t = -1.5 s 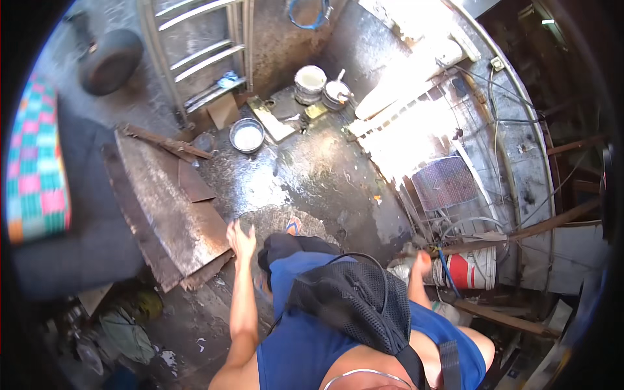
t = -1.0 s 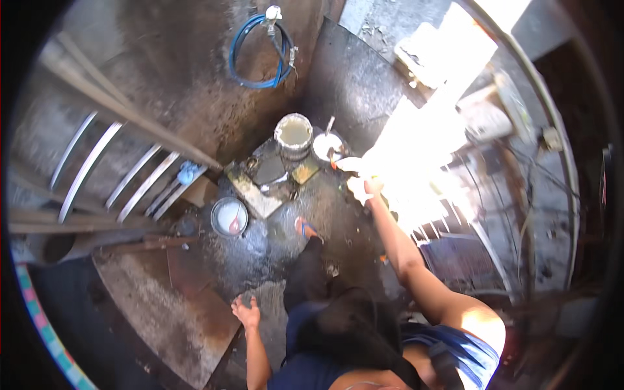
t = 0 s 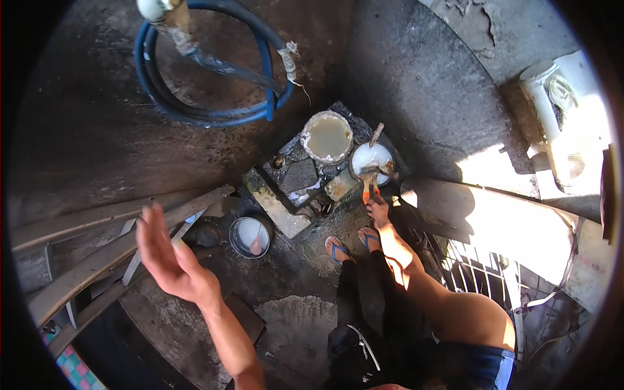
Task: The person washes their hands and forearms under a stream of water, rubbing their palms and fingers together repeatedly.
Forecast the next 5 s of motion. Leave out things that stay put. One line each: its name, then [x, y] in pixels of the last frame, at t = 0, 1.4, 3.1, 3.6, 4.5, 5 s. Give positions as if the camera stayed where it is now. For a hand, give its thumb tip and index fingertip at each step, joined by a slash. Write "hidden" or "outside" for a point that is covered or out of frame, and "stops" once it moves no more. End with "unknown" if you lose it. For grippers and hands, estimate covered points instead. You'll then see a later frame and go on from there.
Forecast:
right hand: [366, 195]/[373, 191] [326, 180]/[326, 180] [286, 169]/[282, 173] [283, 171]/[282, 171] [276, 161]/[278, 157] [279, 168]/[279, 169]

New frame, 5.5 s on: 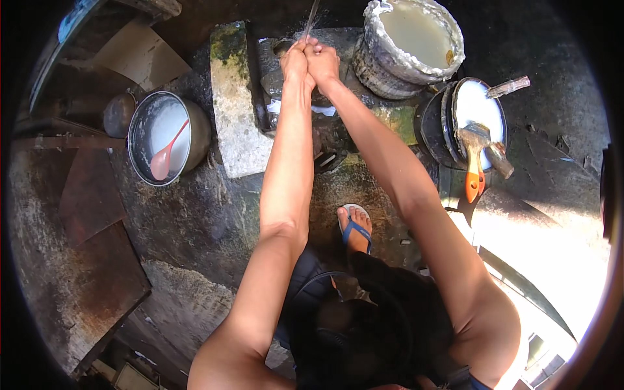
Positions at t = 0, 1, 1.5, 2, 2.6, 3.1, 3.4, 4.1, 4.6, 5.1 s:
left hand: [304, 33]/[311, 30] [264, 37]/[305, 23] [263, 40]/[309, 24] [269, 34]/[306, 26] [274, 35]/[315, 27] [263, 43]/[307, 25] [254, 46]/[301, 22] [262, 44]/[306, 17] [252, 50]/[299, 23] [260, 41]/[308, 18]
right hand: [307, 37]/[309, 48] [304, 26]/[293, 27] [299, 28]/[292, 33] [302, 20]/[294, 25] [301, 25]/[295, 32] [297, 34]/[291, 37] [296, 30]/[289, 33] [303, 24]/[299, 24] [297, 28]/[293, 29] [303, 23]/[297, 25]

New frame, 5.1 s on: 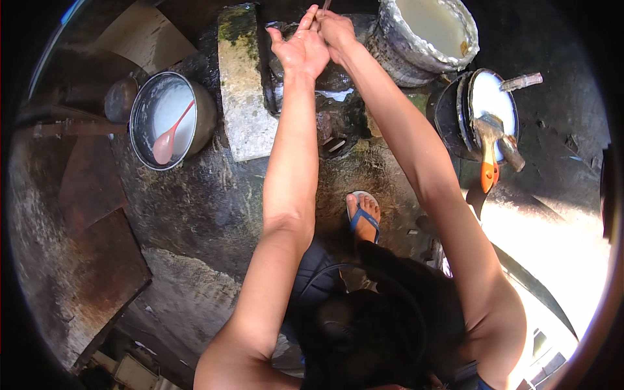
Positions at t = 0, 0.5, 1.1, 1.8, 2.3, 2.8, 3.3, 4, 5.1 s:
left hand: [265, 24]/[316, 2] [300, 5]/[325, 2] [318, 10]/[325, 9] [315, 20]/[318, 20] [302, 21]/[308, 37] [321, 19]/[298, 19] [297, 18]/[300, 30] [322, 21]/[320, 33] [308, 1]/[325, 1]
right hand: [310, 8]/[304, 9] outside [317, 15]/[323, 6] [319, 54]/[315, 23] [318, 66]/[310, 40] [306, 44]/[291, 18] [303, 62]/[291, 42] [313, 54]/[310, 38] [308, 1]/[303, 7]

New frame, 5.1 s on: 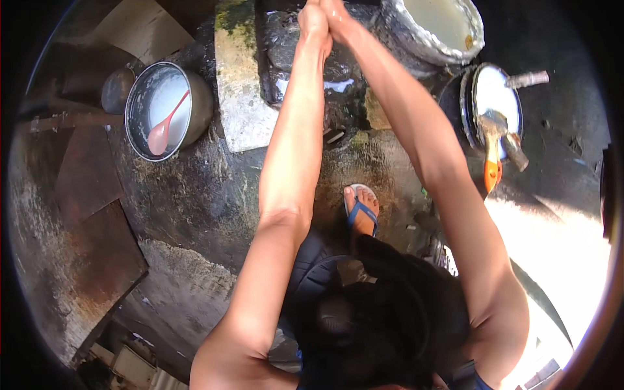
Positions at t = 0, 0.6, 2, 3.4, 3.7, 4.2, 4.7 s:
left hand: outside [299, 8]/[304, 8] outside/[311, 21] outside/[321, 6] outside/[331, 6] outside [308, 1]/[322, 3]
right hand: outside [313, 4]/[300, 2] [317, 18]/[306, 19] outside outside outside outside

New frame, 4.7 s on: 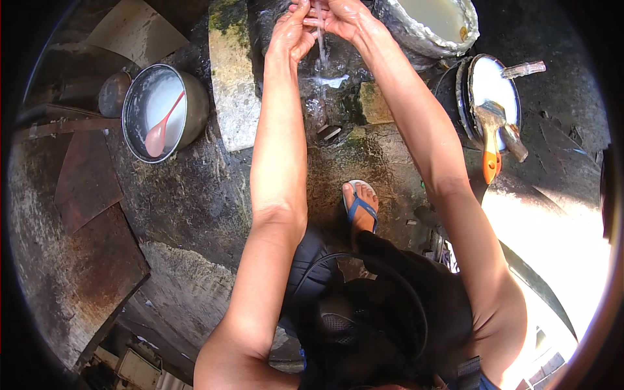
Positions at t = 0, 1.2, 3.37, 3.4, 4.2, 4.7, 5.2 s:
left hand: outside [308, 13]/[295, 2] outside/[311, 5] outside/[309, 7] [319, 5]/[324, 9] outside [332, 15]/[310, 26]
right hand: outside [314, 13]/[311, 10] [311, 6]/[304, 9] [310, 6]/[302, 9] [317, 5]/[313, 12] outside [302, 40]/[302, 10]

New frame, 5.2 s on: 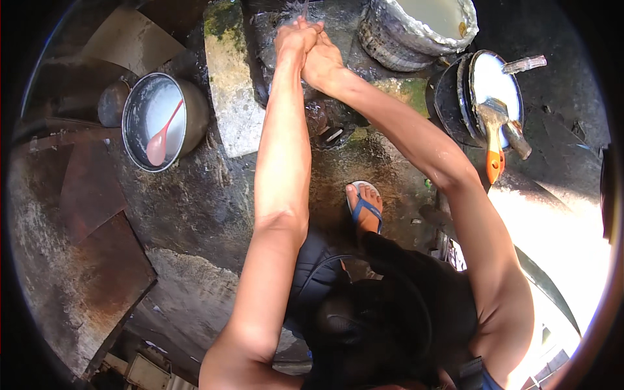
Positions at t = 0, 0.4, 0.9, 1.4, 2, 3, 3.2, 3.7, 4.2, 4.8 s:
left hand: [326, 18]/[304, 30] [311, 16]/[315, 28] outside [261, 7]/[274, 11] [213, 10]/[250, 8] outside outside/[300, 0] [256, 1]/[298, 11] outside/[310, 19] outside/[299, 6]
right hand: [297, 45]/[296, 15] [309, 59]/[309, 32] [305, 42]/[301, 9] [307, 44]/[291, 13] outside outside outside/[284, 1] [317, 14]/[304, 11] [312, 24]/[300, 21] [313, 8]/[302, 6]

